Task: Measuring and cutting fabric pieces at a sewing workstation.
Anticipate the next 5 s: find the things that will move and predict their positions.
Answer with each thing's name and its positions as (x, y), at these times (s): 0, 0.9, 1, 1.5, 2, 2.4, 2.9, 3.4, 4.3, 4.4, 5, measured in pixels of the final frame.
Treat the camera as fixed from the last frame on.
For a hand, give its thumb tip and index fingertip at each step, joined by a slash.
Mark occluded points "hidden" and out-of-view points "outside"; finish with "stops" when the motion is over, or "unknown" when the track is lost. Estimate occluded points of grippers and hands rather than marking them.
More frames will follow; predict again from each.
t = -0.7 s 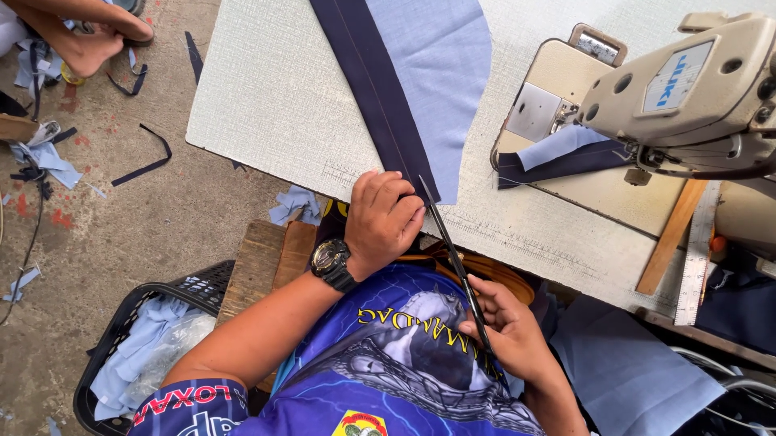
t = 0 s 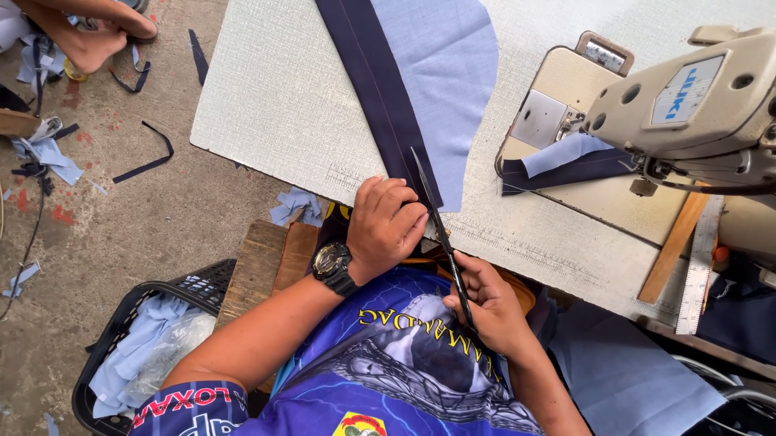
black-handled tailor scissors: (444, 237) (434, 209) (434, 206) (427, 185) (424, 166) (419, 157) (413, 157) (413, 151) (405, 123) (405, 124) (390, 90)
light blue sleeve piece with navy band: (424, 91) (424, 82) (424, 81) (420, 79) (418, 66) (415, 55) (405, 49) (414, 60) (409, 61) (410, 62) (404, 59)
left hand: (427, 211)/(421, 212) (422, 212)/(417, 202) (419, 212)/(415, 200) (416, 215)/(414, 201) (418, 217)/(415, 196) (431, 221)/(424, 182) (428, 218)/(421, 184) (428, 227)/(428, 191) (429, 228)/(424, 197) stops
right hand: (447, 299)/(454, 254) (437, 272)/(445, 226) (436, 270)/(445, 223) (429, 245)/(438, 200) (425, 225)/(432, 184) (424, 215)/(430, 175) (420, 222)/(426, 179) (417, 210)/(423, 169) (409, 186)/(416, 144) (408, 184)/(416, 143) (394, 150)/(402, 112)

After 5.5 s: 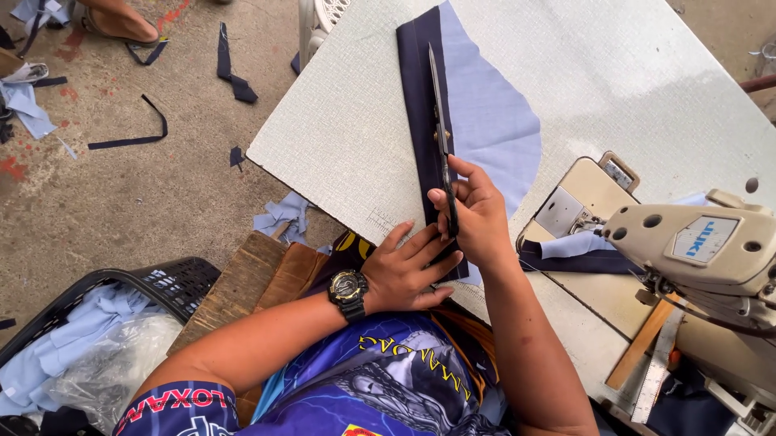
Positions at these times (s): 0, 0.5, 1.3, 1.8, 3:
black-handled tailor scissors: (444, 140) (443, 121) (504, 224) (533, 341) (626, 313)
light blue sleeve piece with navy band: (472, 133) (472, 128) (469, 148) (479, 173) (432, 150)
thin navy fabric strip: hidden hidden (447, 147) (414, 143) (302, 76)
left hand: (455, 289)/(460, 255) (453, 288)/(460, 255) (454, 286)/(457, 249) (402, 187)/(405, 156) (285, 25)/(291, 29)
right hand: (433, 193)/(448, 162) (433, 169)/(447, 142) (491, 289)/(512, 241) (515, 393)/(535, 356) (589, 343)/(619, 327)

